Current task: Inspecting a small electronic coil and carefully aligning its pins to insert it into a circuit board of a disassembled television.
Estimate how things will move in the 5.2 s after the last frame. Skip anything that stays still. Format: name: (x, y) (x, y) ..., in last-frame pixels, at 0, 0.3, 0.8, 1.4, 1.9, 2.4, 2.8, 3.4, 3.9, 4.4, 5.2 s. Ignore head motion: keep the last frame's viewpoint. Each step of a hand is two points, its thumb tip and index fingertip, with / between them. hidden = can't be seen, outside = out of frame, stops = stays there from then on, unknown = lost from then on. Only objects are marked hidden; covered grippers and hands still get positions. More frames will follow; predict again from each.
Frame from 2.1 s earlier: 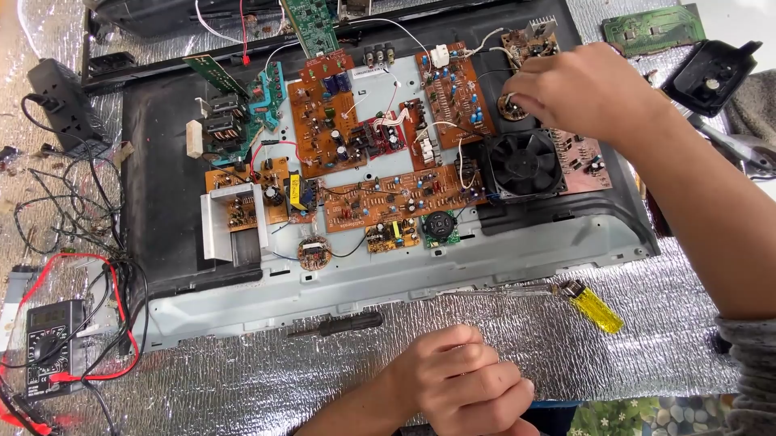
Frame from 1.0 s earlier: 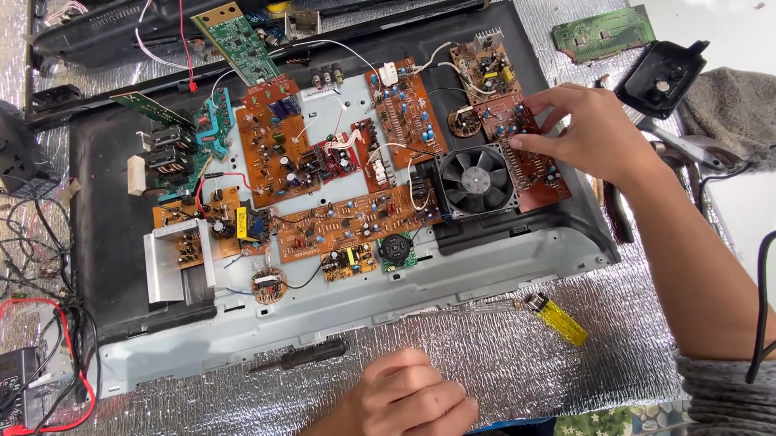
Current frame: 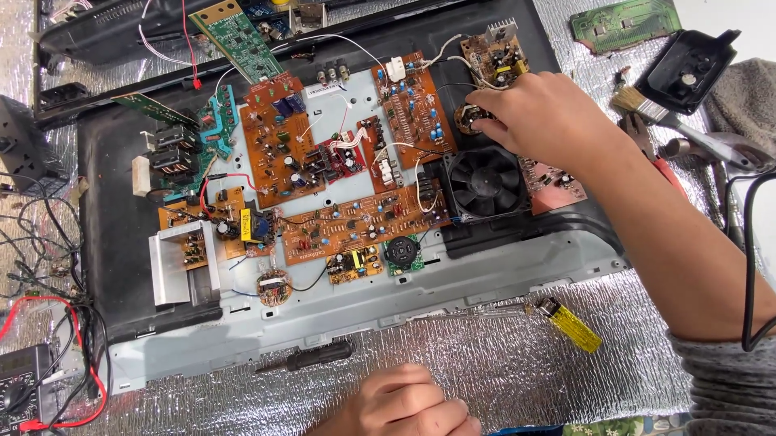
small round circuit board with coil: (469, 117) (469, 117) (469, 117) (472, 118) (463, 117) (549, 103) (444, 272) (416, 323) (424, 328) (423, 316) (374, 345)
left hand: (478, 421)/(474, 423) (476, 420)/(477, 427) outside/(485, 410) outside/(464, 422) outside outside/(470, 435) (427, 341)/(381, 273) (382, 332)/(423, 273) (394, 330)/(434, 287) (259, 375)/(356, 254) (185, 404)/(334, 233)
right hand: (486, 121)/(483, 98) (542, 84)/(535, 80) (677, 109)/(695, 171) (482, 122)/(473, 98) (469, 116)/(464, 102) (581, 104)/(584, 69) (470, 285)/(459, 249) (453, 331)/(435, 292) (463, 335)/(453, 302) (461, 338)/(468, 308) (409, 360)/(413, 327)

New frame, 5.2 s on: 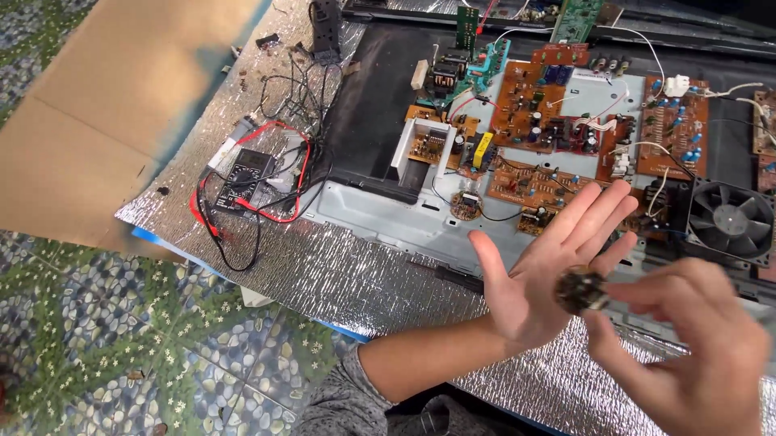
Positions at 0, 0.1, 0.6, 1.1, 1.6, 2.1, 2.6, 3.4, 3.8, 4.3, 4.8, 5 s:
small round circuit board with coil: (581, 291) (555, 284) (557, 259) (631, 194) (574, 209) (506, 226) (563, 240) (560, 249) (613, 244) (629, 240) (578, 256) (553, 258)
left hand: (465, 232)/(600, 182) (458, 228)/(594, 175) (412, 221)/(576, 130) (386, 199)/(519, 97) (386, 205)/(511, 107) (397, 199)/(510, 114) (399, 200)/(514, 116) (421, 212)/(543, 130) (425, 210)/(548, 138) (431, 214)/(566, 136) (461, 209)/(602, 144) (463, 214)/(599, 151)
right hand: (594, 325)/(618, 299) (572, 315)/(592, 294) (571, 293)/(587, 261) (641, 220)/(676, 177) (589, 234)/(610, 199) (518, 250)/(550, 195) (561, 256)/(580, 248) (565, 278)/(577, 256) (618, 270)/(646, 252) (641, 269)/(668, 249) (597, 284)/(594, 259) (571, 286)/(565, 259)

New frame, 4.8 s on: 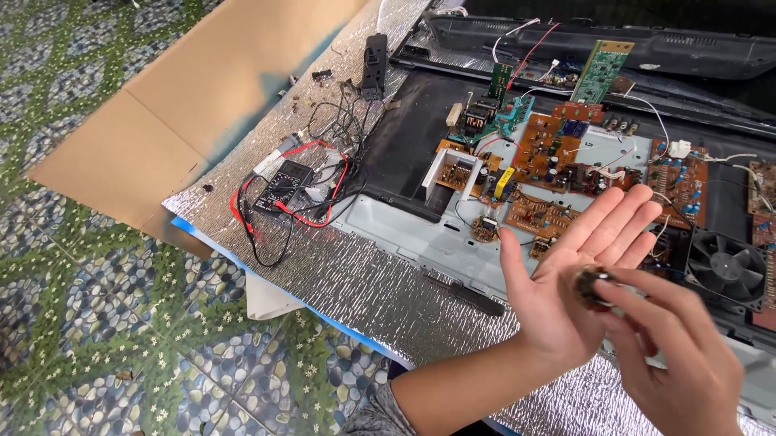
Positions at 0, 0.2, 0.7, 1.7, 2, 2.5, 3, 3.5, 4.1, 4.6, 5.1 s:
small round circuit board with coil: (593, 287) (571, 286) (587, 298) (635, 316) (683, 335) (679, 342) (628, 343) (680, 359) (602, 337) (603, 331) (687, 302)
left hand: (501, 224)/(621, 187) (498, 232)/(618, 194) (509, 247)/(631, 205) (515, 264)/(648, 209) (525, 249)/(633, 207) (552, 251)/(669, 219) (549, 260)/(681, 227) (528, 262)/(654, 228) (528, 269)/(653, 232) (531, 267)/(652, 235) (514, 276)/(620, 226)
right hand: (609, 315)/(608, 290) (586, 314)/(582, 287) (603, 333)/(593, 301) (628, 335)/(681, 294) (648, 354)/(706, 297) (633, 314)/(668, 287) (659, 389)/(680, 326) (660, 385)/(717, 338) (636, 374)/(733, 338) (626, 373)/(655, 312) (731, 324)/(759, 284)

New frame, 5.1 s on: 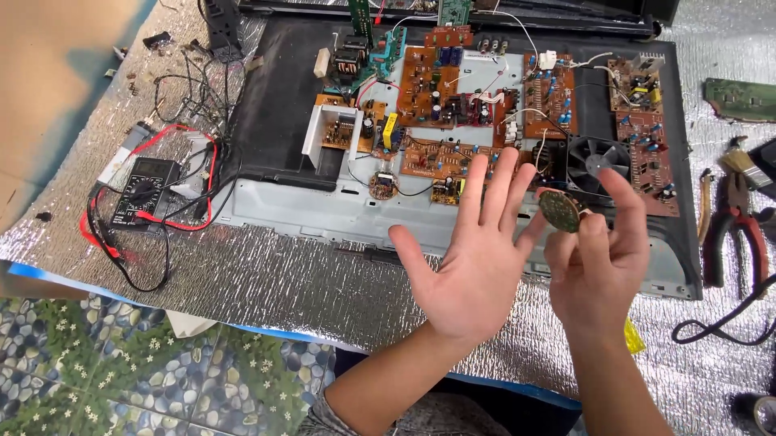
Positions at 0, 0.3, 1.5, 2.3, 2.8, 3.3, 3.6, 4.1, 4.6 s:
small round circuit board with coil: (560, 211) (569, 209) (557, 197) (494, 371) outside (567, 335) (548, 337) (551, 335) (554, 333)
left hand: (392, 232)/(487, 153) (406, 203)/(446, 249) (352, 181)/(470, 117) (444, 261)/(592, 276) (469, 379)/(581, 329) outside (458, 417)/(456, 410) (419, 362)/(394, 332) (425, 378)/(406, 348)
right hand: (595, 222)/(612, 180) (616, 216)/(599, 177) (576, 214)/(591, 179) (529, 400)/(485, 326) outside/(472, 396) (585, 348)/(598, 316) (566, 347)/(577, 319) (565, 342)/(583, 318) (566, 339)/(589, 318)

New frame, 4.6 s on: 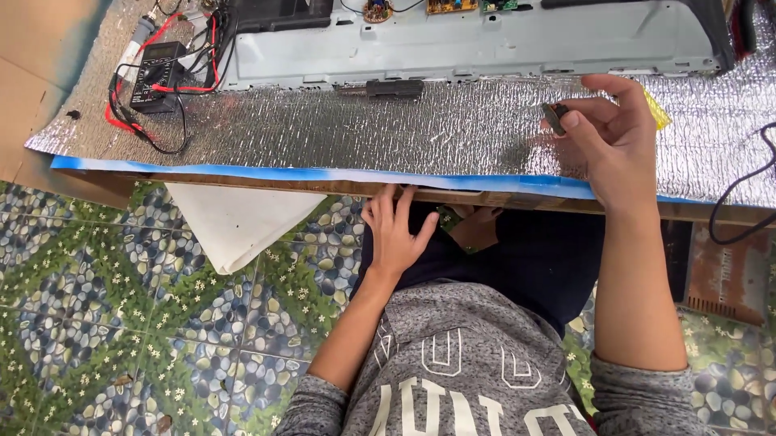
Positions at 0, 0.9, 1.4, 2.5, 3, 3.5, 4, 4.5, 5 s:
small round circuit board with coil: (555, 117) (551, 127) (564, 117) (572, 120) (575, 136) (594, 75) (617, 1) outside outside
left hand: (436, 214)/(413, 187) (559, 262)/(533, 214) (443, 223)/(436, 194) (432, 226)/(419, 203) (413, 211)/(434, 199) outside outside outside outside
right hand: (569, 119)/(591, 85) (562, 131)/(583, 93) (569, 126)/(601, 87) (579, 128)/(611, 92) (594, 142)/(616, 93) unknown

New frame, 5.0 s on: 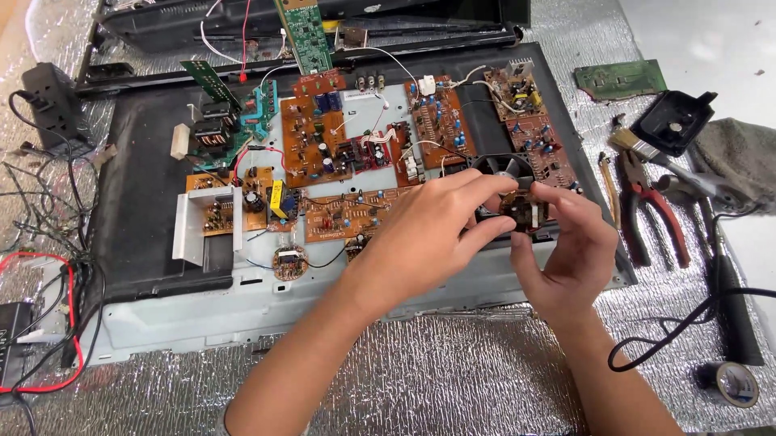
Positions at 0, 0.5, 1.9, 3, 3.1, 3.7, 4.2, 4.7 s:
small round circuit board with coil: (521, 212) (535, 204) (516, 213) (517, 217) (518, 217) (519, 218) (533, 230) (518, 212)
left hand: (503, 224)/(510, 189) (512, 220)/(514, 198) (490, 226)/(503, 204) (493, 230)/(502, 209) (495, 230)/(502, 210) (500, 236)/(508, 209) (505, 243)/(520, 213) (516, 232)/(501, 210)
right hand: (516, 238)/(563, 207) (541, 231)/(550, 203) (522, 236)/(524, 207) (533, 230)/(524, 222) (533, 230)/(525, 221) (528, 232)/(527, 214) (527, 242)/(541, 213) (507, 241)/(543, 199)

